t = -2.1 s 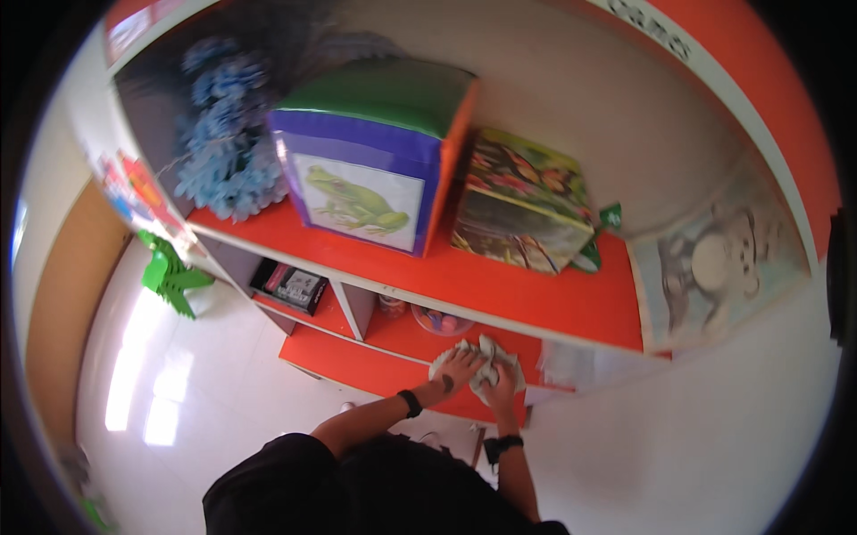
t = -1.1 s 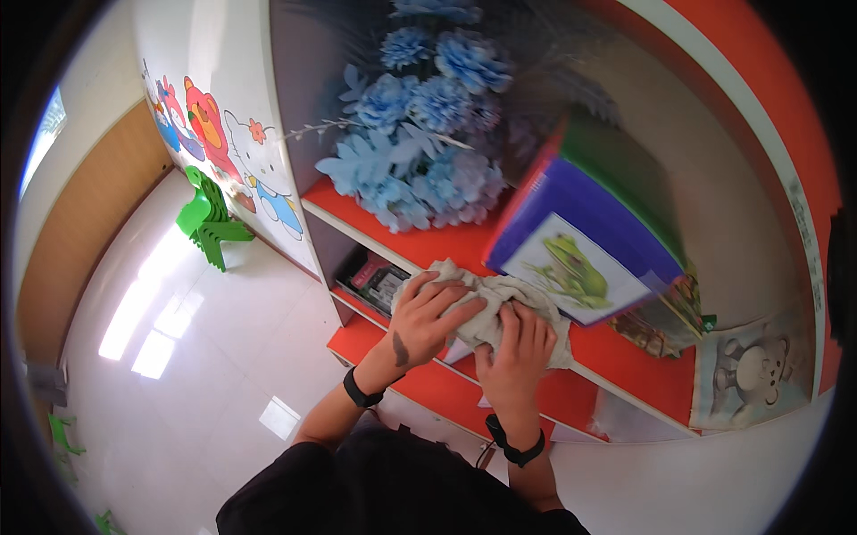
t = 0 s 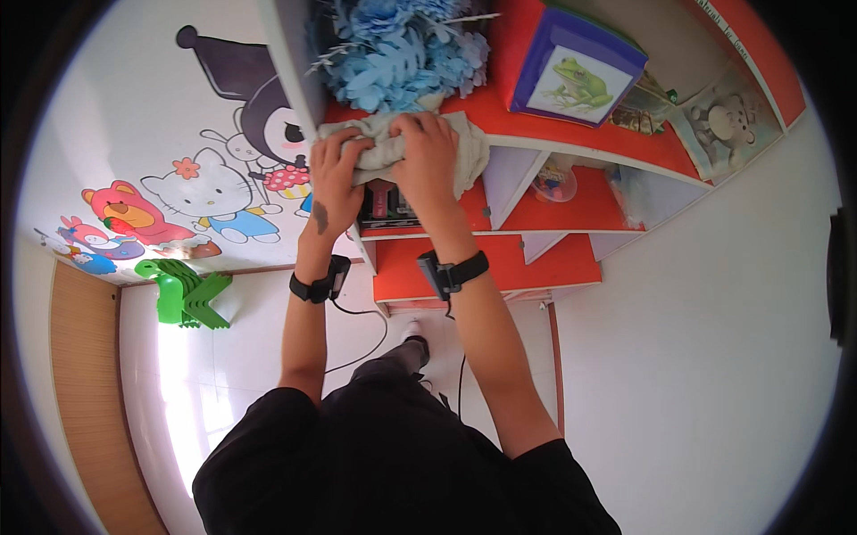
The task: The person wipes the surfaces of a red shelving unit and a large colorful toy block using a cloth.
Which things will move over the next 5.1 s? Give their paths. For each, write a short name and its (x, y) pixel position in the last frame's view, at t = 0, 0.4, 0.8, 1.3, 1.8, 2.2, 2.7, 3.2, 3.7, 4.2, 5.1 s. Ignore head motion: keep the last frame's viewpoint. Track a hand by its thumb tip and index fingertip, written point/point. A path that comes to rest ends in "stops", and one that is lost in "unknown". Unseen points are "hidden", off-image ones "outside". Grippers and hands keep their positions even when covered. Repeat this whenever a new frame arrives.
light grey cloth: (395, 147) (399, 153) (348, 202) (370, 191) (358, 202) (513, 147) (555, 159) (652, 177) (664, 181) (651, 175) (552, 162)
left hand: (360, 176)/(371, 144) (363, 195)/(383, 176) (332, 213)/(335, 201) (356, 214)/(375, 178) (340, 227)/(340, 196) (460, 197)/(492, 171) (534, 189)/(553, 168) (641, 205)/(658, 183) (658, 199)/(673, 182) (634, 186)/(647, 164) (539, 175)/(539, 150)
right hand: (407, 152)/(401, 137) (419, 183)/(408, 164) (355, 235)/(342, 204) (341, 200)/(336, 167) (330, 223)/(318, 200) (528, 185)/(527, 157) (564, 172)/(567, 152) (655, 181)/(661, 175) (671, 191)/(673, 178) (657, 185)/(658, 166) (561, 182)/(558, 152)

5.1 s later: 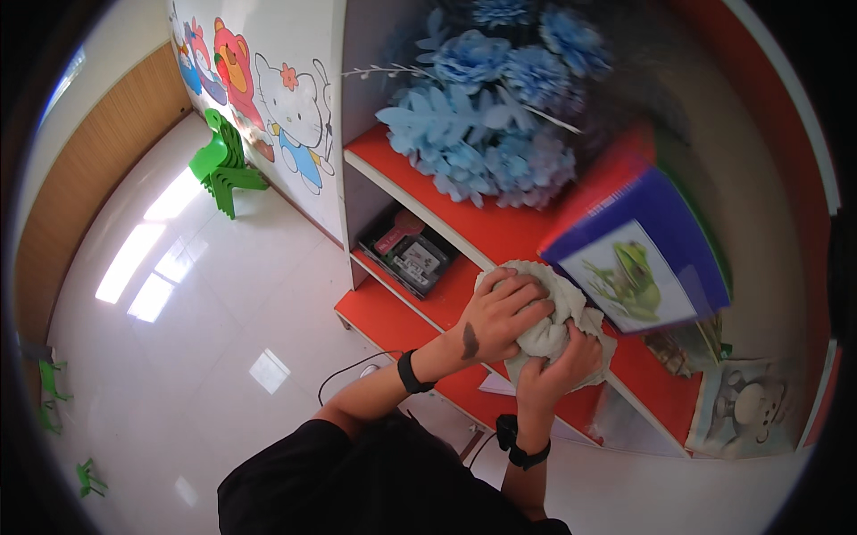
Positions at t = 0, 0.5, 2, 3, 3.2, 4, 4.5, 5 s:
light grey cloth: (552, 325) (476, 267) (532, 398) (509, 373) (540, 395) (483, 362) (498, 368) (515, 374)
left hand: (529, 326)/(547, 304) (461, 263)/(462, 244) (515, 392)/(531, 385) (476, 366)/(498, 360) (516, 389)/(540, 383) (463, 360)/(479, 349) (460, 364)/(483, 357) (461, 364)/(504, 362)
right hand: (546, 349)/(566, 320) (465, 297)/(485, 263) (533, 415)/(540, 394) (504, 386)/(518, 368) (537, 402)/(552, 389) (476, 373)/(494, 353) (482, 372)/(497, 356) (513, 374)/(550, 367)

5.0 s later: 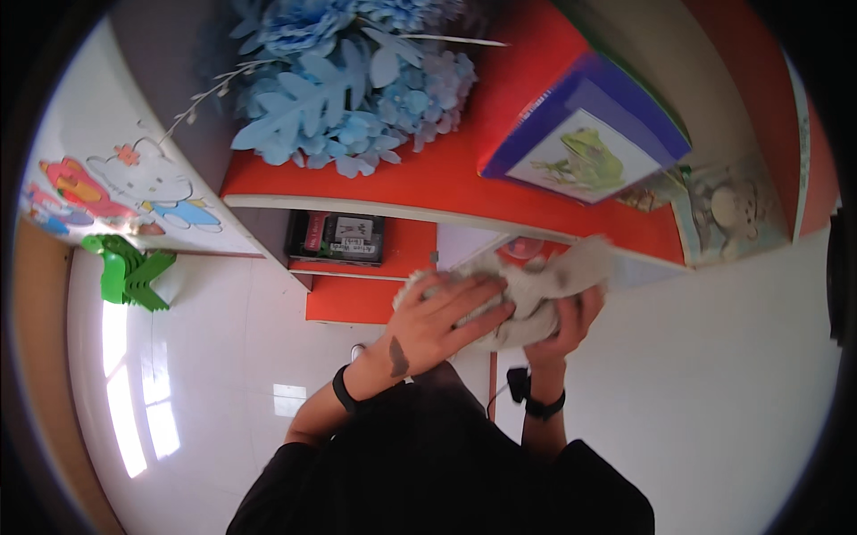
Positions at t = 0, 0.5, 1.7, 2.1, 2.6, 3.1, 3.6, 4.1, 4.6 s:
light grey cloth: (520, 297) (490, 224) (672, 382) (686, 418) (671, 403) (649, 512) outside (627, 524) outside
left hand: (468, 316)/(507, 295) (434, 249)/(464, 214) (662, 364)/(682, 365) (680, 406)/(688, 405) (665, 403)/(677, 379) (644, 507)/(657, 510) (620, 534)/outside (628, 518)/(633, 518) outside
right hand: (515, 295)/(547, 274) (481, 245)/(501, 215) (665, 396)/(682, 388) (684, 410)/(692, 418) (666, 407)/(680, 402) (647, 513)/(648, 518) outside (626, 518)/(631, 529) outside

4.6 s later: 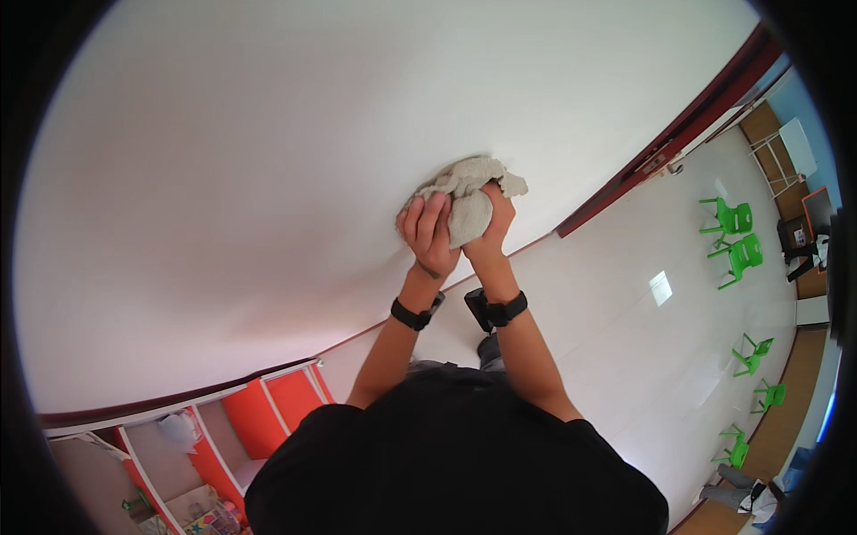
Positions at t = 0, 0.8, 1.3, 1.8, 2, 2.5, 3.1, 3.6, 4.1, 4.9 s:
light grey cloth: (465, 198) (578, 207) (604, 189) (598, 183) (603, 184) (658, 111) (561, 157) (450, 222) (264, 330) (294, 453)
dark red wooden door: (699, 127) (699, 127) (670, 101) (648, 84) (639, 65) (639, 65) (639, 65) hidden hidden hidden
left hand: (456, 214)/(442, 199) (569, 199)/(588, 187) (614, 208)/(629, 193) (609, 192)/(614, 168) (600, 210)/(608, 180) (667, 123)/(672, 118) (528, 188)/(538, 157) (410, 264)/(406, 236) (277, 377)/(251, 357) (306, 479)/(290, 474)
right hand: (446, 206)/(465, 185) (580, 220)/(585, 202) (601, 202)/(607, 188) (592, 195)/(588, 186) (607, 193)/(598, 178) (659, 121)/(670, 105) (569, 154)/(565, 151) (472, 224)/(446, 221) (256, 316)/(235, 328) (287, 444)/(275, 445)

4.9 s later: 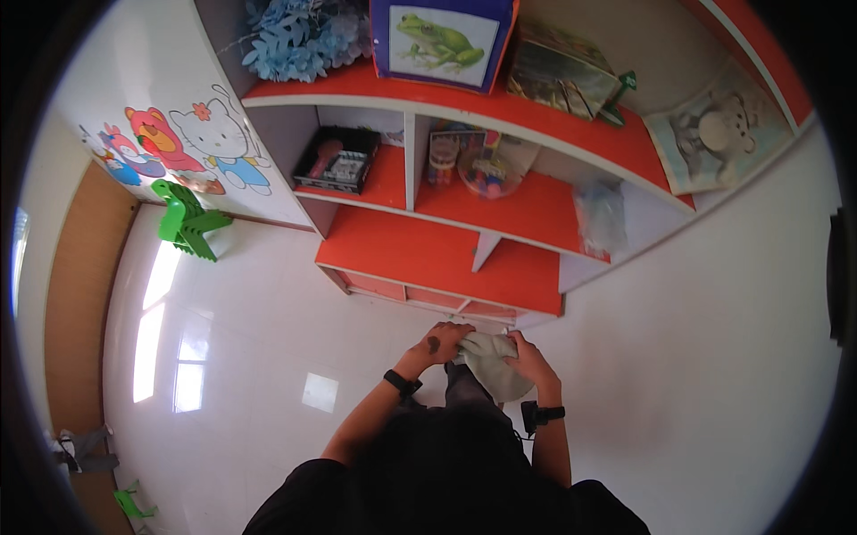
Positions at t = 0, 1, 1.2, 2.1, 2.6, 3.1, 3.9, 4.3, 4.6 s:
light grey cloth: (493, 361) (504, 233) (496, 233) (463, 139) (451, 141) (464, 157) (473, 142) (491, 133) (456, 113)
large colorful soft block with frog picture: (442, 37) (442, 37) (442, 37) (442, 18) (436, 30) (430, 43) (465, 29) (448, 35) (448, 35)
left hand: (458, 344)/(474, 329) (473, 249)/(494, 227) (463, 244)/(485, 227) (378, 87)/(363, 37) (387, 92)/(350, 54) (375, 115)/(344, 76) (402, 103)/(383, 61) (393, 101)/(377, 59) (455, 148)/(476, 94)
right hand: (505, 359)/(509, 336) (516, 244)/(514, 228) (506, 242)/(507, 226) (500, 113)/(524, 82) (490, 122)/(503, 80) (504, 132)/(502, 91) (506, 125)/(527, 86) (532, 116)/(539, 86) (480, 130)/(483, 111)

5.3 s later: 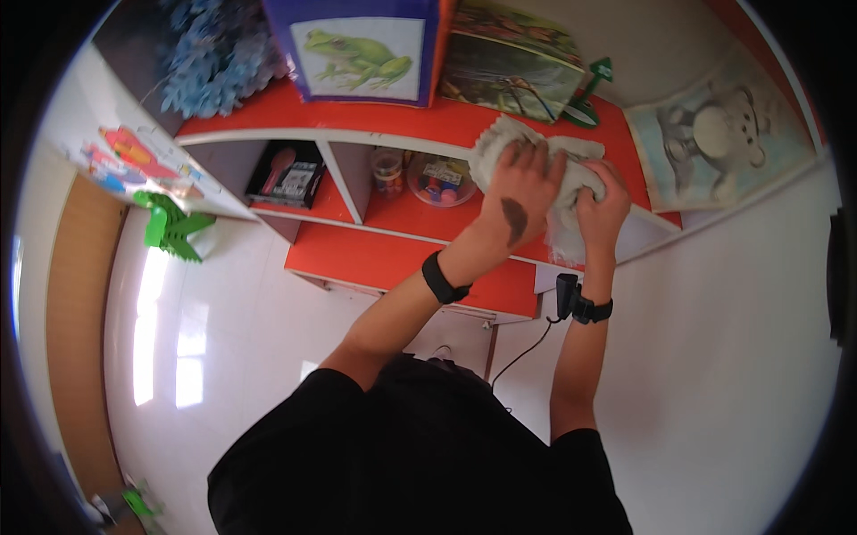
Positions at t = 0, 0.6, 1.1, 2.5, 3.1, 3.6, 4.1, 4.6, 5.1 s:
light grey cloth: (549, 174) (516, 164) (308, 145) (489, 159) (573, 182) (445, 150) (261, 142) (273, 145) (444, 154)
left hand: (536, 194)/(559, 153) (485, 177)/(508, 155) (295, 169)/(294, 134) (460, 175)/(480, 141) (548, 194)/(568, 168) (430, 166)/(437, 138) (264, 144)/(250, 131) (268, 160)/(255, 140) (402, 197)/(430, 145)
right hand: (585, 185)/(584, 163) (551, 188)/(549, 151) (324, 162)/(324, 126) (512, 175)/(513, 149) (584, 184)/(592, 167) (463, 154)/(467, 134) (273, 144)/(269, 123) (277, 161)/(278, 127) (469, 161)/(471, 136)

